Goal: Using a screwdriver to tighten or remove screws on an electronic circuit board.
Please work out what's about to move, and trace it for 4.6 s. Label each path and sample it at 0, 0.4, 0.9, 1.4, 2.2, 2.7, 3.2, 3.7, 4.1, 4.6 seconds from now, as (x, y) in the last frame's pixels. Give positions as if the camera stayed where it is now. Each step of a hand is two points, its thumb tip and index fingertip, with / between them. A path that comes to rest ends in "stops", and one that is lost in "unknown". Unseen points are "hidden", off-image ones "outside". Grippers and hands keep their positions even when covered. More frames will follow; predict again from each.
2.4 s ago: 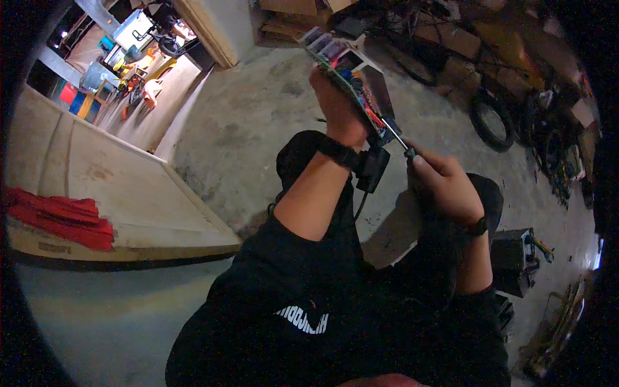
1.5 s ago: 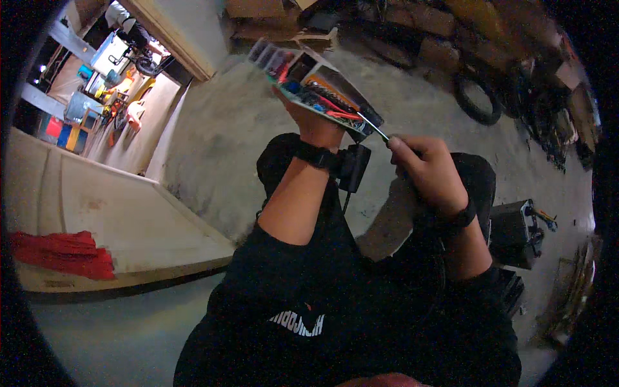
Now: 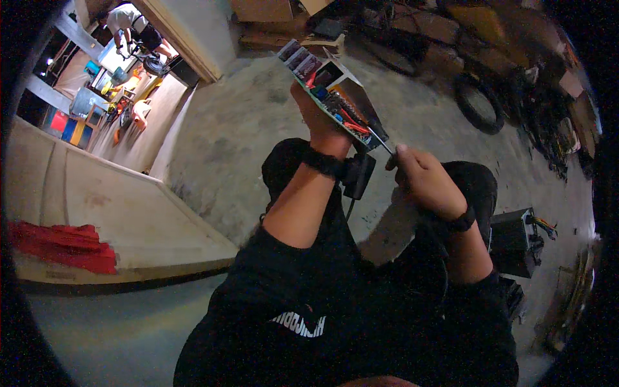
left hand: (300, 80)/(332, 77) (289, 82)/(325, 76) (286, 78)/(318, 71) (287, 76)/(318, 71) (294, 84)/(323, 77) (293, 73)/(320, 71) (294, 76)/(318, 69) (298, 74)/(326, 72) stops
right hand: (395, 152)/(393, 173) (394, 160)/(387, 177) (393, 159)/(396, 147) (398, 158)/(387, 158) (392, 157)/(401, 145) (399, 164)/(391, 161) (395, 155)/(386, 174) (394, 157)/(405, 154) (398, 167)/(387, 156) (394, 163)/(396, 145)

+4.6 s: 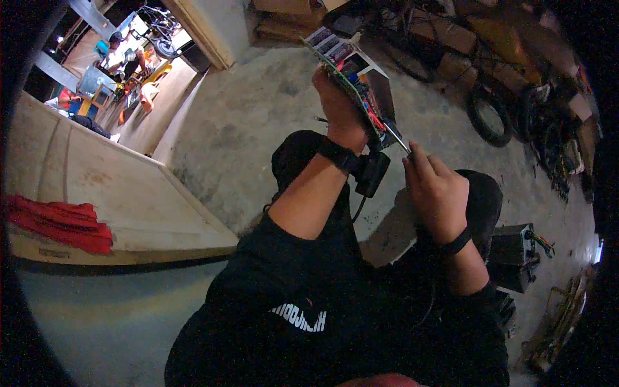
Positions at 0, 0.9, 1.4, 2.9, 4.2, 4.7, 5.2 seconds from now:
green circuit board with metal heatsink: (355, 82) (360, 85) (370, 85) (358, 83) (339, 91) stops
left hand: (320, 64)/(348, 67) (318, 66)/(348, 66) (336, 63)/(364, 62) (319, 63)/(349, 62) (377, 109)/(367, 85) (377, 113)/(366, 88) (361, 91)/(360, 80)
right hand: (409, 163)/(413, 146) (416, 157)/(403, 168) (416, 166)/(419, 149) (416, 156)/(415, 178) (415, 161)/(402, 171) (416, 162)/(416, 140) (415, 159)/(404, 146)

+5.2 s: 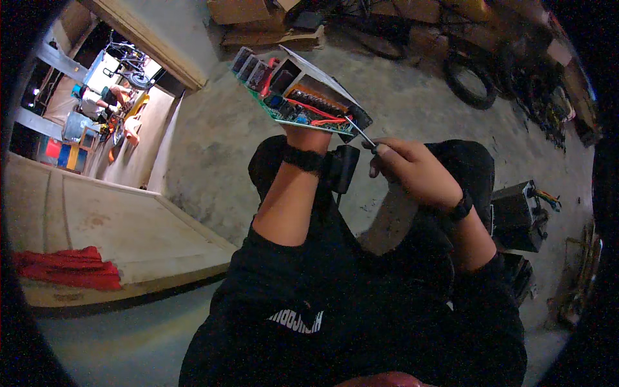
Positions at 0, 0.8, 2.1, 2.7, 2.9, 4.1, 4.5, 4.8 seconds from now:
green circuit board with metal heatsink: (298, 93) (300, 90) (310, 91) (323, 91) (331, 95) (375, 100) (381, 101) (369, 102)
screwdriver with dark green handle: (375, 148) (382, 144) (388, 148) (408, 124) stops
left hand: (317, 92)/(316, 80) (334, 96)/(316, 77) (347, 103)/(332, 82) (368, 107)/(359, 90) (318, 89)/(351, 75) (334, 61)/(356, 69) (327, 62)/(357, 68) (356, 74)/(353, 73)
right hand: (382, 150)/(370, 138) (381, 149)/(380, 146) (383, 150)/(385, 160) (385, 117)/(384, 121) (380, 118)/(380, 128) (389, 113)/(385, 122) (391, 116)/(384, 123) (387, 119)/(382, 127)

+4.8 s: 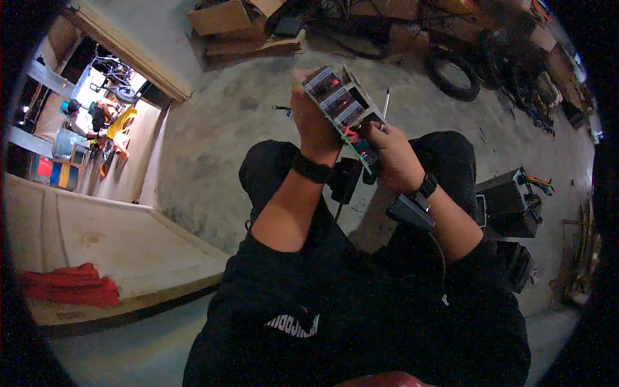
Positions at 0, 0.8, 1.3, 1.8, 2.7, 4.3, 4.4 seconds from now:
green circuit board with metal heatsink: (343, 109) (350, 112) (348, 113) (352, 112) (354, 100) stops
left hand: (328, 83)/(326, 81) (293, 76)/(327, 78) (315, 78)/(327, 78) (294, 76)/(328, 78) (298, 72)/(344, 72) (360, 90)/(349, 81) (360, 90)/(349, 81)
right hand: (363, 124)/(358, 132) (365, 123)/(361, 135) (363, 124)/(359, 135) (364, 124)/(360, 130) (369, 139)/(363, 131) (362, 126)/(357, 134) (361, 127)/(357, 134)

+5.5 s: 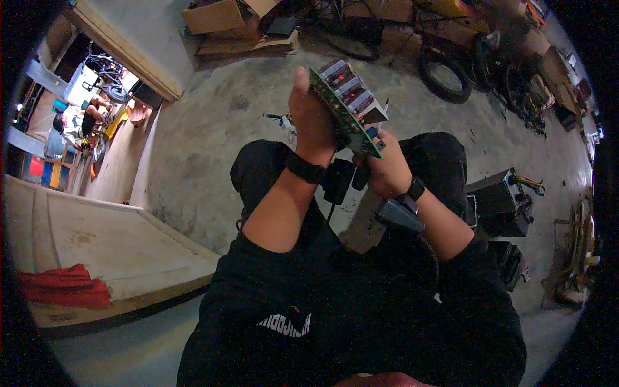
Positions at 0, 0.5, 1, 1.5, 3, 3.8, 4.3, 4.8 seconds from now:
green circuit board with metal heatsink: (349, 102) (345, 103) (345, 103) (346, 102) (353, 104) (324, 100) (287, 102) (277, 110)
screwdriver with dark green handle: (373, 143) (374, 142) (372, 145) (374, 143) (377, 143) (381, 135) (375, 134) (396, 127)
left hand: (292, 71)/(339, 72) (289, 74)/(337, 75) (290, 74)/(337, 76) (290, 73)/(338, 76) (293, 75)/(342, 75) (320, 87)/(320, 85) (326, 113)/(311, 91) (261, 109)/(284, 88)
right hand: (356, 135)/(353, 137) (358, 138)/(355, 135) (357, 138)/(352, 132) (359, 140)/(354, 135) (361, 143)/(358, 134) (356, 127)/(355, 132) (353, 122)/(350, 130) (386, 128)/(385, 125)

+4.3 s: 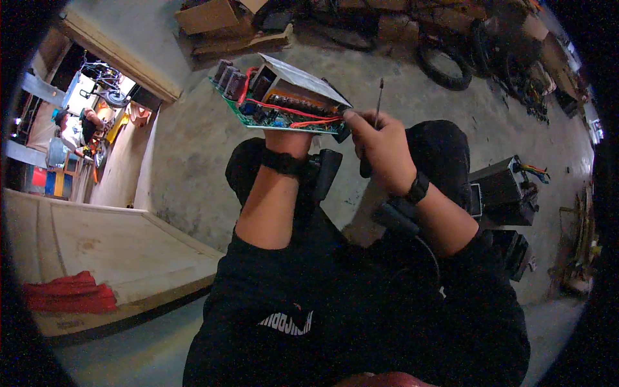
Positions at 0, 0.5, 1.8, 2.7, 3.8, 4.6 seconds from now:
green circuit board with metal heatsink: (283, 97) (275, 105) (273, 103) (274, 115) (288, 126) (255, 113)
screwdriver with dark green handle: (374, 125) (395, 117) (385, 125) (393, 153) (380, 194) (382, 149)
left hand: (323, 106)/(307, 84) (258, 105)/(280, 82) (256, 101)/(277, 83) (275, 107)/(260, 90) (266, 121)/(252, 103) (276, 108)/(263, 90)
right hand: (351, 114)/(348, 122) (385, 119)/(384, 115) (387, 124)/(380, 124) (397, 152)/(391, 151) (369, 198)/(371, 198) (379, 146)/(379, 147)

